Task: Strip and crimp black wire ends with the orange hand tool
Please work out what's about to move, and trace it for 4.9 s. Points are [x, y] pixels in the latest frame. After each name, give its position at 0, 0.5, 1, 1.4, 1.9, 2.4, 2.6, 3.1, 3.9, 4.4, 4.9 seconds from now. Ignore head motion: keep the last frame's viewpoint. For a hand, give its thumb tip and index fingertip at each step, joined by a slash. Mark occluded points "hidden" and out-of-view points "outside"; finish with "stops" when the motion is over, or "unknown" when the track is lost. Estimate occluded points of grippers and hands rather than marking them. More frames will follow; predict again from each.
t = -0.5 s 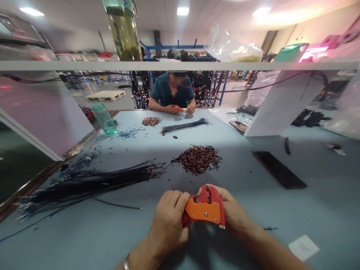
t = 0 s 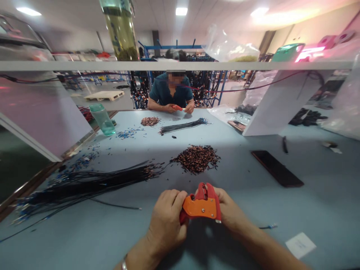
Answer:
orange and red wire stripper: [197, 207] [197, 206] [197, 206] [196, 206] [195, 204] [165, 184] [169, 188] [184, 203] [186, 206] stops
black wire with blue tip: [260, 227] [261, 229] [261, 230] [261, 230] [263, 231] [275, 230] [273, 229] [260, 218] [257, 215] [254, 208] [254, 205]
left hand: [182, 212]/[189, 197] [181, 214]/[188, 200] [180, 215]/[188, 203] [178, 213]/[186, 208] [179, 211]/[183, 213] [175, 192]/[173, 191] [178, 197]/[180, 192] [186, 215]/[195, 214] [191, 224]/[198, 218] [191, 227]/[198, 219] [192, 226]/[194, 224]
right hand: [195, 204]/[198, 205] [193, 205]/[198, 209] [194, 204]/[197, 210] [193, 207]/[198, 211] [194, 208]/[198, 212] [204, 187]/[203, 189] [206, 190]/[201, 191] [209, 183]/[207, 187] [208, 186]/[205, 189] stops

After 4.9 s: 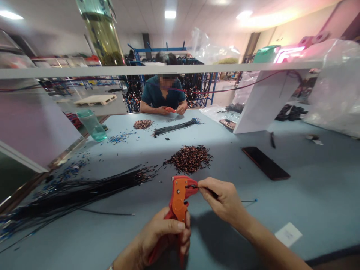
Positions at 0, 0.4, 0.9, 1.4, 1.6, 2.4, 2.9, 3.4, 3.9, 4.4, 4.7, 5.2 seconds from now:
orange and red wire stripper: [178, 208] [178, 209] [178, 209] [176, 207] [177, 206] [168, 198] [177, 209] [194, 221] [193, 219] [192, 216] stops
black wire with blue tip: [242, 201] [241, 200] [240, 199] [237, 198] [237, 197] [235, 198] [233, 201] [230, 203] stops
left hand: [184, 228]/[187, 226] [185, 224]/[183, 227] [187, 222]/[182, 227] [185, 217]/[177, 228] [184, 222]/[179, 226] [182, 215]/[181, 205] [185, 220]/[182, 215] [183, 222]/[187, 208] [181, 219]/[185, 206] [180, 220]/[185, 213] [180, 219]/[183, 218] [177, 220]/[182, 219]
right hand: [202, 188]/[197, 191] [202, 187]/[196, 191] [202, 187]/[196, 192] [201, 189]/[194, 191] [202, 187]/[194, 188] [199, 187]/[196, 190] [196, 193]/[197, 202] [195, 208]/[196, 209] [190, 213]/[197, 215] [189, 213]/[196, 215] [189, 210]/[197, 216] [190, 210]/[200, 217]

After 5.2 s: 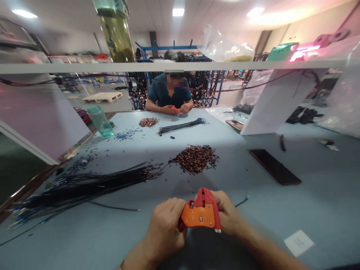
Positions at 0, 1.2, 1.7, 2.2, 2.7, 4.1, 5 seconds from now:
orange and red wire stripper: [196, 215] [160, 184] [162, 186] [165, 189] [163, 187] [178, 200] [182, 207]
black wire with blue tip: [236, 205] [240, 195] [236, 190] [235, 191] [232, 191] [241, 199] [222, 197]
left hand: [181, 219]/[188, 217] [173, 195]/[172, 192] [172, 197]/[175, 193] [174, 199]/[176, 194] [174, 198]/[175, 194] [181, 219]/[187, 214] [183, 230]/[190, 222]
right hand: [196, 209]/[206, 217] [205, 189]/[202, 194] [204, 195]/[202, 199] [204, 190]/[201, 196] [200, 189]/[198, 193] [204, 187]/[204, 192] [207, 188]/[206, 193]

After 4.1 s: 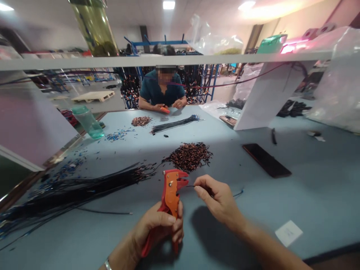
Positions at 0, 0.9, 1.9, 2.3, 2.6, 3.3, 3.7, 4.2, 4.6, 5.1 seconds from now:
orange and red wire stripper: [170, 202] [175, 208] [175, 210] [176, 211] [176, 212] [176, 212] [176, 209] [167, 200] [167, 198] [171, 204]
black wire with blue tip: [233, 197] [214, 195] [215, 194] [214, 195] [213, 195] [212, 194] [212, 196] [214, 190] [211, 192] [214, 194]
left hand: [174, 221]/[180, 216] [176, 233]/[183, 223] [176, 233]/[184, 224] [180, 233]/[186, 229] [181, 234]/[185, 231] [185, 229]/[180, 236] [188, 231]/[185, 234] [176, 219]/[176, 217] [177, 216]/[179, 206] [173, 227]/[183, 219]

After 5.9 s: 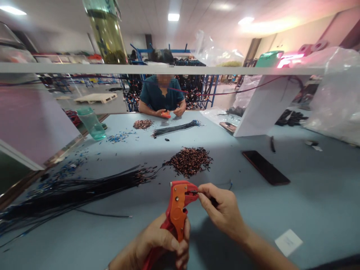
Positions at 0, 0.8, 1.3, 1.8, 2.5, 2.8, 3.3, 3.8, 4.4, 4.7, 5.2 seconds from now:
orange and red wire stripper: [177, 216] [177, 216] [176, 215] [176, 216] [164, 203] [164, 202] [187, 217] [192, 216] [192, 213] stops
black wire with blue tip: [214, 201] [214, 202] [214, 201] [214, 202] [215, 194] [211, 195] [226, 202] stops
left hand: [176, 250]/[187, 236] [181, 251]/[183, 238] [180, 245]/[182, 239] [185, 237]/[179, 242] [173, 223]/[177, 220] [176, 222]/[179, 210] [182, 224]/[183, 216] [177, 229]/[183, 212] [177, 228]/[183, 212] [175, 227]/[181, 210] [173, 226]/[181, 213]
right hand: [200, 193]/[198, 198] [201, 194]/[197, 199] [201, 193]/[197, 200] [202, 195]/[198, 201] [204, 188]/[200, 191] [199, 190]/[196, 193] [191, 201]/[194, 206] [187, 212]/[195, 211] [187, 213]/[192, 212] [187, 212]/[190, 212] [188, 212]/[193, 214]

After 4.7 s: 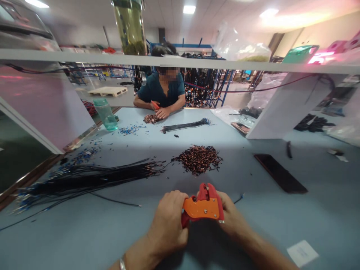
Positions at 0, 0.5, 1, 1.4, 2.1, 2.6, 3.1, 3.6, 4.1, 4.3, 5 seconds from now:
orange and red wire stripper: [200, 208] [199, 208] [200, 209] [199, 210] [171, 188] [167, 185] stops
black wire with blue tip: [235, 202] [234, 202] [235, 202] [234, 203] [236, 199] [223, 194] [245, 206] [241, 198] [246, 198] [247, 197] [240, 198]
left hand: [182, 221]/[189, 204] [180, 219]/[189, 208] [178, 218]/[187, 209] [180, 219]/[189, 213] [178, 204]/[186, 193] [173, 197]/[182, 190] stops
right hand: [196, 207]/[198, 208] [197, 208]/[202, 210] [198, 207]/[203, 210] [199, 210]/[204, 212] [204, 193]/[203, 199] [200, 204]/[199, 210] [206, 200]/[203, 205] [205, 183]/[203, 185] [214, 196]/[209, 196] [215, 194]/[214, 198] [206, 186]/[205, 189]

